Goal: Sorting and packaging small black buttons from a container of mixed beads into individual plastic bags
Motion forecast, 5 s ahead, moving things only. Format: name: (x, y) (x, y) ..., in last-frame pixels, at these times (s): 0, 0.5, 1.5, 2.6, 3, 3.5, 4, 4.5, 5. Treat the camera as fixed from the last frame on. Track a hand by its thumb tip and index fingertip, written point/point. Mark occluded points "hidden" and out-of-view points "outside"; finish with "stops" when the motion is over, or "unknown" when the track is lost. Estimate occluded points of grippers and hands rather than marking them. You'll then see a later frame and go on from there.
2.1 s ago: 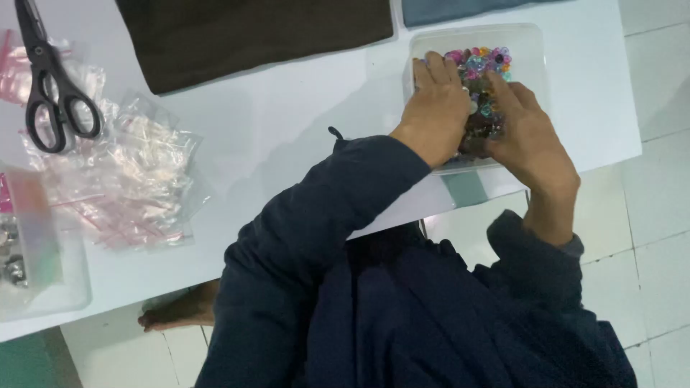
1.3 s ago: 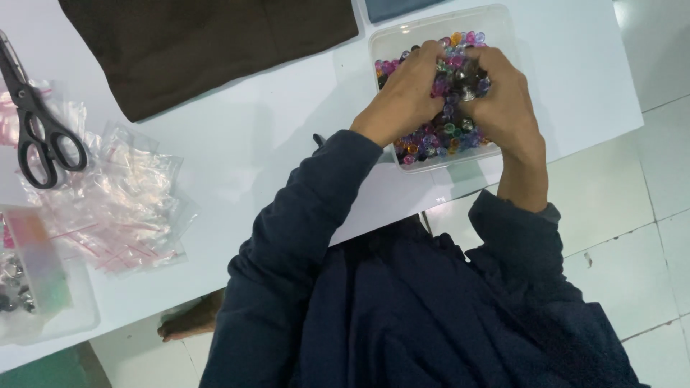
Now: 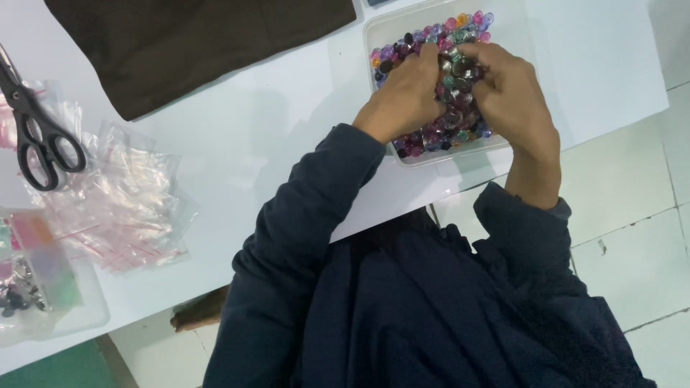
handful of mixed colorful beads: (458, 78) (462, 64) (459, 68) (440, 82) stops
left hand: (438, 106)/(440, 70) (448, 84)/(439, 29) (443, 63)/(461, 37) (422, 75)/(452, 64) (418, 96)/(425, 87) (432, 92)/(440, 73) (354, 113)/(348, 113) (308, 122)/(312, 127) (303, 129)/(306, 133)
right hand: (488, 88)/(457, 53) (487, 93)/(466, 37) (489, 87)/(481, 35) (455, 81)/(452, 71) (436, 100)/(433, 89) (433, 91)/(437, 77) (364, 109)/(350, 99) (318, 124)/(311, 120) (327, 132)/(316, 130)

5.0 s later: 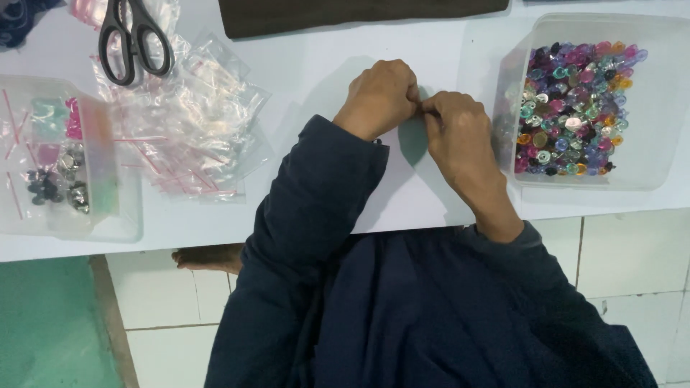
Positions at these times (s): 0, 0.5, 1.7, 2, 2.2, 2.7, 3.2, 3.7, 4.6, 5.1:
small black button: hidden hidden (428, 105) (428, 105) (428, 105) (428, 105) (424, 105) (420, 106) (415, 105) (412, 104)
small black button: hidden hidden (550, 136) (555, 136) (556, 131) (481, 102) (428, 108) (428, 106) (423, 104) (420, 103)
left hand: (407, 107)/(410, 112) (464, 94)/(476, 85) (552, 142)/(538, 140) (559, 139)/(547, 143) (562, 138)/(544, 142) (483, 108)/(478, 113) (421, 104)/(430, 93) (421, 113)/(420, 99) (439, 94)/(455, 87) (515, 118)/(521, 120)
right hand: (433, 117)/(423, 111) (498, 129)/(491, 114) (568, 139)/(568, 128) (559, 146)/(572, 130) (560, 142)/(574, 126) (481, 109)/(495, 96) (431, 115)/(440, 103) (432, 109)/(436, 97) (458, 138)/(451, 120) (551, 133)/(548, 117)

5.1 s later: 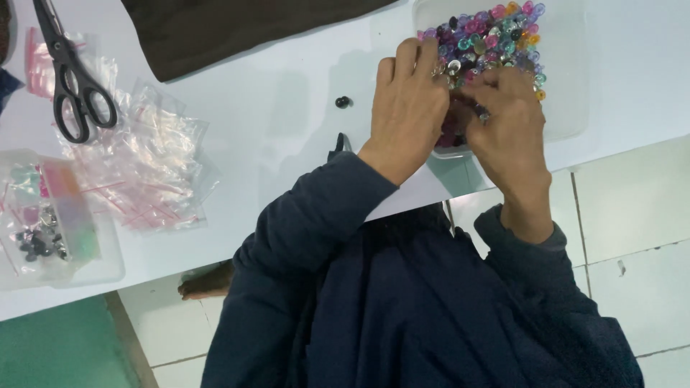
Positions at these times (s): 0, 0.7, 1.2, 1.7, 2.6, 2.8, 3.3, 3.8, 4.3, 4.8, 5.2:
small black button: hidden hidden (452, 101) (345, 134) (344, 120) stops
left hand: (430, 97)/(435, 98) (433, 96)/(434, 97) (449, 105)/(435, 105) (339, 112)/(341, 102) (326, 111)/(335, 98) (323, 89)/(333, 85) (432, 125)/(422, 126) (426, 119)/(428, 124) (451, 115)/(439, 122) (423, 121)/(425, 137) (334, 126)/(342, 139)
right hand: (464, 104)/(457, 90) (468, 104)/(458, 97) (457, 98)/(457, 96) (341, 135)/(343, 129) (342, 112)/(338, 102) (341, 142)/(332, 135) (448, 134)/(443, 120) (456, 124)/(448, 119) (460, 109)/(452, 99) (424, 131)/(435, 117) (336, 142)/(346, 132)

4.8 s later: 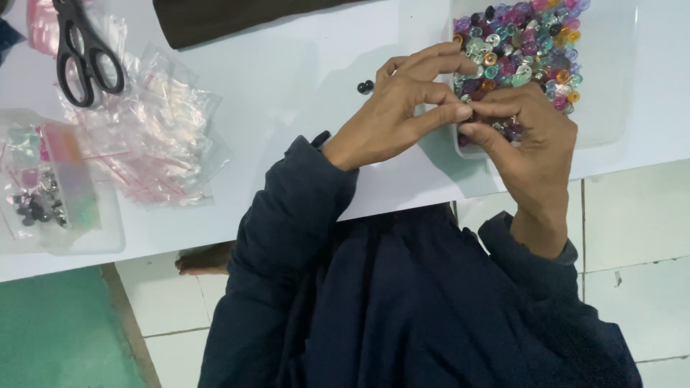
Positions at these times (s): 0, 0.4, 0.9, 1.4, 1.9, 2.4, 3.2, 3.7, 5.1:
small black button: hidden (379, 124) (380, 97) (377, 94) (371, 96) stops
small black button: hidden hidden hidden hidden hidden hidden (509, 98) (408, 121) (377, 93)
left hand: (466, 112)/(462, 129) (370, 110)/(376, 125) (352, 96)/(359, 75) (353, 96)/(360, 74) (488, 106)/(511, 82) (518, 84)/(527, 78) (513, 105)/(498, 112) (394, 134)/(396, 140) (351, 89)/(359, 71)
right hand: (461, 123)/(475, 109) (367, 127)/(381, 117) (370, 105)/(378, 88) (367, 107)/(371, 79) (542, 108)/(529, 86) (558, 97)/(545, 87) (530, 108)/(532, 84) (400, 130)/(397, 118) (379, 119)/(362, 97)

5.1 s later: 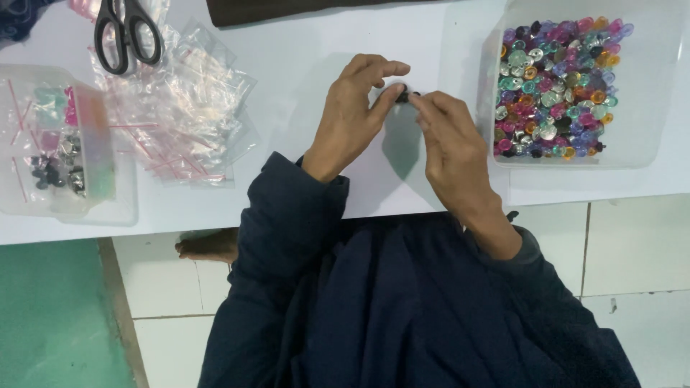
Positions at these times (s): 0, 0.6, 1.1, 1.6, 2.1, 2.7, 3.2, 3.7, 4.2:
small black button: hidden hidden hidden hidden (483, 133) (413, 115) (405, 108) (409, 108) (414, 109)
left hand: (398, 87)/(408, 70) (540, 123)/(564, 120) (533, 122)/(545, 124) (563, 109)/(572, 102) (481, 128)/(478, 122) (389, 120)/(392, 84) (396, 113)/(399, 86) (508, 77)/(526, 65) (514, 74)/(525, 68)
right hand: (425, 119)/(412, 95) (609, 128)/(595, 113) (587, 136)/(565, 112) (586, 121)/(584, 106) (490, 134)/(486, 121) (419, 116)/(419, 109) (417, 109)/(419, 100) (558, 75)/(550, 66) (558, 75)/(544, 65)

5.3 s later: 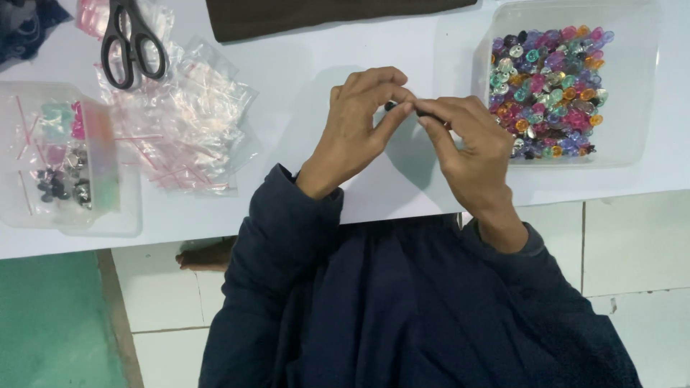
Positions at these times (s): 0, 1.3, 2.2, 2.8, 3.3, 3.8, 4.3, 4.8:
handful of mixed colorful beads: (546, 91) (546, 91) (569, 84) (557, 109) (575, 64) (555, 85) stops
left hand: (411, 106)/(415, 107) (431, 107)/(441, 84) (544, 93)/(567, 53) (506, 110)/(517, 88) (518, 77)/(566, 13) (524, 83)/(552, 74) (517, 94)/(533, 97) (506, 116)/(501, 114)
right hand: (422, 115)/(419, 101) (458, 142)/(446, 119) (579, 104)/(567, 76) (552, 144)/(559, 93) (573, 77)/(587, 30) (590, 95)/(572, 86) (557, 111)/(548, 98) (517, 113)/(516, 101)

